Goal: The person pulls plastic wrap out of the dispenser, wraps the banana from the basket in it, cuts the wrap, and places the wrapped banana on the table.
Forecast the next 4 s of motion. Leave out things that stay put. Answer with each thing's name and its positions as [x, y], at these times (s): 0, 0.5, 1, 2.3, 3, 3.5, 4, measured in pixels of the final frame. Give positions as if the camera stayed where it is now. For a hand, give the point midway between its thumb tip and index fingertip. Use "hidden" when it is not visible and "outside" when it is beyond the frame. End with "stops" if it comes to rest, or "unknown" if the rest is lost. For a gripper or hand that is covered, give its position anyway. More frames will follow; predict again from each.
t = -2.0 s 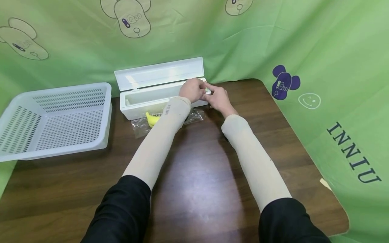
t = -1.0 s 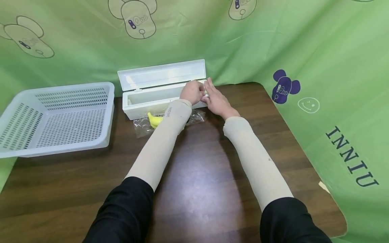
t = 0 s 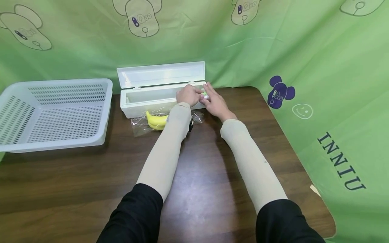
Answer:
green slide cutter: [204, 94] [204, 94] [204, 94] [202, 94] [197, 95] [194, 95] [186, 96]
left hand: [214, 93] [212, 88] [210, 86] [209, 91] [204, 92] [201, 93] [195, 93]

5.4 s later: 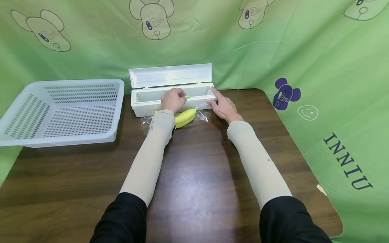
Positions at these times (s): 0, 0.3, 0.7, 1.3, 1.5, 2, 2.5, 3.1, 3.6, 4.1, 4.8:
green slide cutter: [187, 97] [184, 97] [181, 97] [179, 97] [177, 98] [174, 98] [171, 98] [164, 99] [159, 99] [155, 99] [149, 100]
left hand: [197, 97] [193, 97] [190, 98] [187, 97] [186, 97] [184, 98] [180, 98] [174, 99] [167, 100] [163, 101] [157, 101]

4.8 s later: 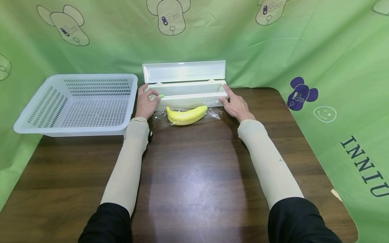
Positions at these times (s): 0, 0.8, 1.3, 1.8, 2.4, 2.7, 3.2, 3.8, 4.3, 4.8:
yellow banana: [187, 117] [187, 117] [187, 117] [187, 117] [187, 117] [187, 117] [187, 117] [187, 117] [189, 120] [195, 127]
clear plastic wrap sheet: [187, 115] [187, 115] [187, 115] [187, 115] [187, 115] [187, 115] [189, 114] [188, 114] [190, 117] [196, 126]
green slide cutter: [161, 96] [155, 96] [154, 96] [152, 96] stops
left hand: [169, 97] [163, 97] [161, 97] [159, 97] [159, 96] [168, 98] [169, 101] [167, 107] [172, 114] [177, 131]
right hand: [232, 90] [232, 90] [232, 90] [231, 89] [232, 89] [234, 89] [232, 96] [231, 101] [235, 108] [241, 119]

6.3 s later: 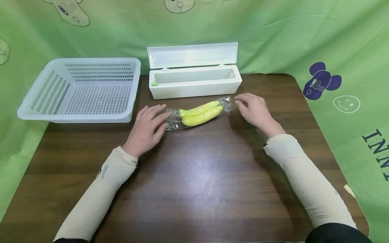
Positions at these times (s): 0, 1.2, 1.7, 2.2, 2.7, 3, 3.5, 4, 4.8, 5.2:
yellow banana: [201, 114] [203, 115] [204, 115] [200, 106] [196, 112] [193, 116] [191, 113] [189, 102] [186, 97] [182, 95]
clear plastic wrap sheet: [201, 113] [202, 114] [203, 114] [199, 104] [195, 110] [193, 114] [191, 112] [189, 101] [186, 96] [182, 94]
left hand: [181, 118] [197, 108] [191, 110] [191, 105] [173, 84] [175, 76] [195, 82] [179, 83] [176, 90] [173, 91]
right hand: [243, 101] [213, 117] [214, 117] [215, 111] [211, 116] [208, 120] [208, 118] [206, 104] [204, 70] [203, 68]

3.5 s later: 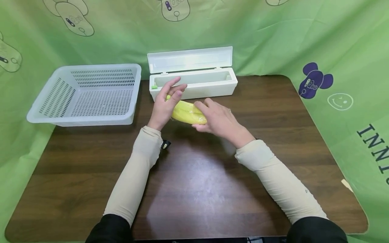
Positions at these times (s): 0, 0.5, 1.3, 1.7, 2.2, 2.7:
yellow banana: [189, 113] [186, 102] [183, 98] [179, 96] [200, 99] [216, 115]
clear plastic wrap sheet: [189, 112] [186, 102] [183, 97] [179, 95] [200, 98] [216, 113]
left hand: [191, 83] [177, 85] [174, 91] [172, 92] [188, 87] [211, 95]
right hand: [205, 117] [202, 104] [199, 71] [198, 69] [229, 85] [240, 107]

